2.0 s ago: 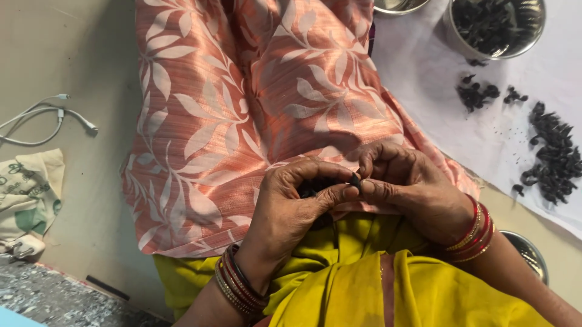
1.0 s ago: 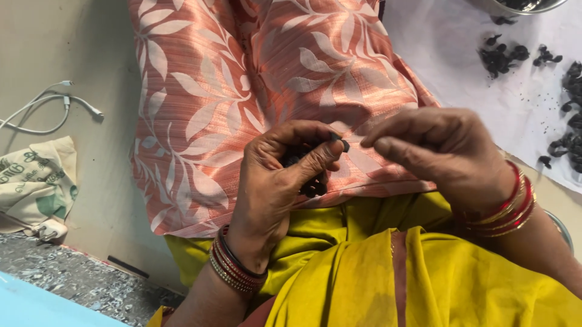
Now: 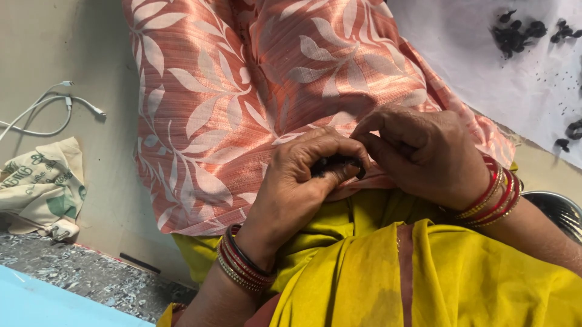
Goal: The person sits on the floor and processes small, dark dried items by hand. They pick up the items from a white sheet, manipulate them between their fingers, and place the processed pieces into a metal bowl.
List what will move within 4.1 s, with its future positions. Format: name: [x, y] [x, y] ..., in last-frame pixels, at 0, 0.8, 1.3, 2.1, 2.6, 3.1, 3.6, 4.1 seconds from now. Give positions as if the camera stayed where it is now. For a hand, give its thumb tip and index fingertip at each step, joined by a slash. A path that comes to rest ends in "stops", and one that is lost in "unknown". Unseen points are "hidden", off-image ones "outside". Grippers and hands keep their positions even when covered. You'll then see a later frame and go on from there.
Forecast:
bunch of small black pieces: [332, 166] [323, 159] [311, 147] [332, 166] [324, 164] [303, 166] [288, 165] [301, 161]
left hand: [356, 167]/[363, 158] [344, 148]/[342, 136] [342, 135]/[337, 122] [359, 160]/[369, 151] [352, 154]/[354, 135] [325, 144]/[324, 129] [286, 135]/[283, 124] [313, 135]/[313, 121]
right hand: [365, 139]/[363, 137] [371, 141]/[371, 142] [364, 162]/[363, 156] [383, 119]/[394, 118] [408, 126]/[416, 127] [449, 150]/[399, 146] outside/[397, 141] [400, 236]/[324, 133]

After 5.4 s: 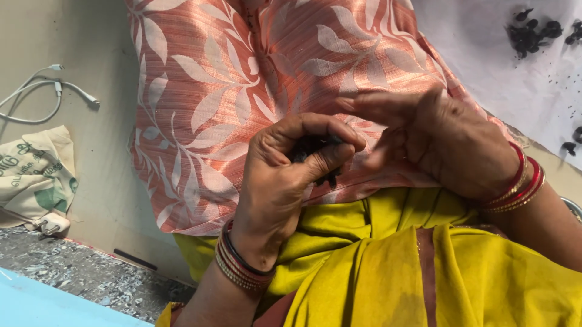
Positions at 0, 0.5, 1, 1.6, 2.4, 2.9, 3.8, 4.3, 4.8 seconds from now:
bunch of small black pieces: [318, 156] [339, 172] [336, 168] [314, 158] [317, 155] [314, 152] [323, 166] [305, 157] [295, 166]
left hand: [342, 148]/[346, 131] [361, 188]/[379, 177] [374, 175]/[365, 160] [346, 148]/[338, 139] [322, 133]/[327, 110] [344, 145]/[339, 133] [366, 169]/[362, 156] [337, 144]/[321, 136] [320, 149]/[313, 132]

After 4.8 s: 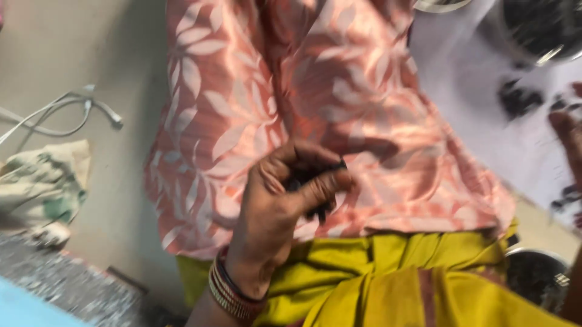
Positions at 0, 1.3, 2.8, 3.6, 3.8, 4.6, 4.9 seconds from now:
bunch of small black pieces: [313, 189] [313, 197] [326, 193] [323, 187] [317, 194] [345, 234] [351, 228]
small black bud-shaped piece: [557, 205] [557, 205] [557, 205] [557, 205] [557, 205] [557, 205] [543, 196]
left hand: [337, 176]/[331, 161] [340, 183]/[332, 173] [359, 189]/[351, 177] [333, 174]/[335, 167] [328, 181]/[330, 171] [374, 250]/[389, 252] [373, 246]/[378, 240]
right hand: outside/[572, 117] [522, 107]/[512, 71] [401, 152]/[373, 137] [391, 188]/[354, 163] [427, 135]/[421, 153] [510, 117]/[504, 132] [519, 132]/[493, 153]

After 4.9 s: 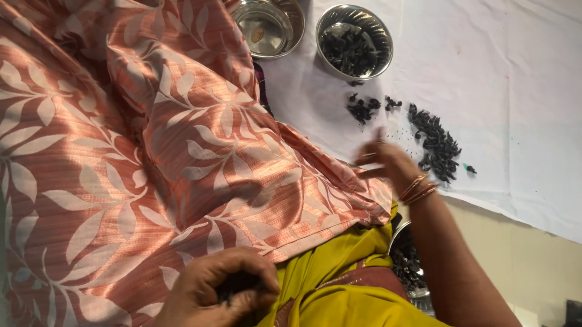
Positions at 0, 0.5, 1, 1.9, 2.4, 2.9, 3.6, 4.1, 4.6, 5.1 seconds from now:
bunch of small black pieces: [236, 289] [226, 279] [228, 263] [220, 258] [227, 268] [213, 263] [209, 250] [199, 249] [209, 256] [200, 248]
small black bud-shaped piece: [396, 177] [361, 173] [322, 168] [259, 237] [256, 240] hidden hidden [229, 217] [245, 236] [233, 214]
left hand: [263, 298]/[265, 290] [257, 278]/[260, 274] [259, 254]/[263, 246] [250, 253]/[251, 238] [252, 255]/[255, 245] [230, 248]/[235, 237] [227, 231]/[229, 224] [216, 232]/[212, 223] [228, 243]/[223, 236] [216, 228]/[217, 216]
right hand: [374, 133]/[363, 155] [404, 176]/[411, 173] [335, 168]/[331, 158] [265, 237]/[262, 224] [271, 244]/[270, 229] [264, 246]/[257, 244] [253, 222]/[256, 220] [239, 244]/[244, 244] [251, 224]/[249, 228] [252, 198]/[260, 200]

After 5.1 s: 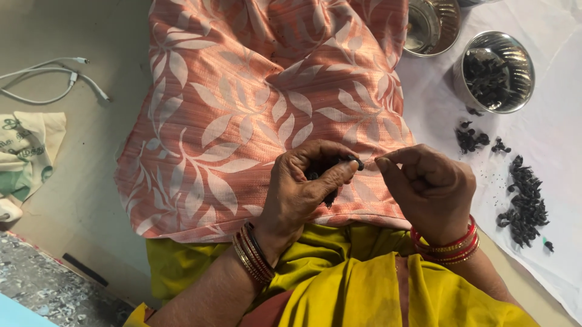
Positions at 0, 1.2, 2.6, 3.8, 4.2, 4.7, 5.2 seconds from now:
bunch of small black pieces: [326, 178] [326, 179] [323, 177] [341, 182] [352, 202] [350, 211] [332, 196]
small black bud-shaped piece: [359, 165] [355, 168] [351, 156] [361, 163] [361, 168] [360, 174] [359, 181]
left hand: [350, 168]/[354, 158] [353, 171]/[355, 166] [341, 159]/[342, 151] [358, 167]/[359, 164] [367, 194]/[372, 189] [373, 215]/[381, 212] [357, 188]/[355, 181]
right hand: [383, 160]/[389, 165] [378, 163]/[385, 163] [353, 186]/[362, 184] [375, 185]/[379, 178] [382, 176]/[385, 170] [375, 182]/[376, 173] [383, 171]/[390, 168]

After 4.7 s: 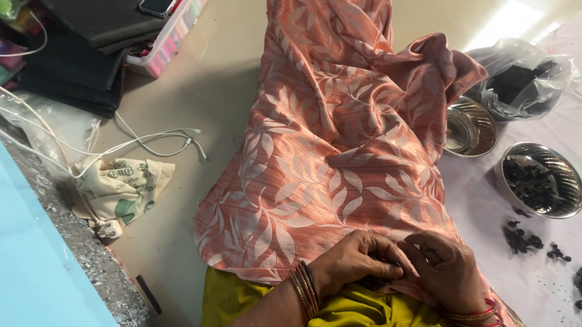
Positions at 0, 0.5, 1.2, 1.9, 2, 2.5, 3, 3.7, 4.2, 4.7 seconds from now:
bunch of small black pieces: [380, 268] [364, 253] [360, 249] [352, 243] [347, 239] [348, 237] [354, 248] [359, 244] [359, 246] [351, 235]
small black bud-shaped piece: [390, 236] [390, 242] [390, 234] [380, 229] hidden hidden hidden [379, 243] [383, 240] [378, 223]
left hand: [401, 274]/[409, 273] [387, 247]/[386, 242] [379, 234]/[379, 230] [375, 234]/[375, 229] [366, 226]/[364, 220] [368, 231]/[372, 224] [379, 261]/[382, 254] [382, 251]/[376, 240] [385, 249]/[378, 239] [377, 234]/[376, 225]
right hand: [405, 250]/[407, 242] [412, 240]/[419, 238] [553, 305]/[462, 259] [423, 243]/[376, 206] [400, 278]/[372, 216] [430, 223]/[389, 221] [507, 222]/[491, 220] [447, 255]/[436, 250] [407, 276]/[392, 250] [423, 280]/[401, 273]

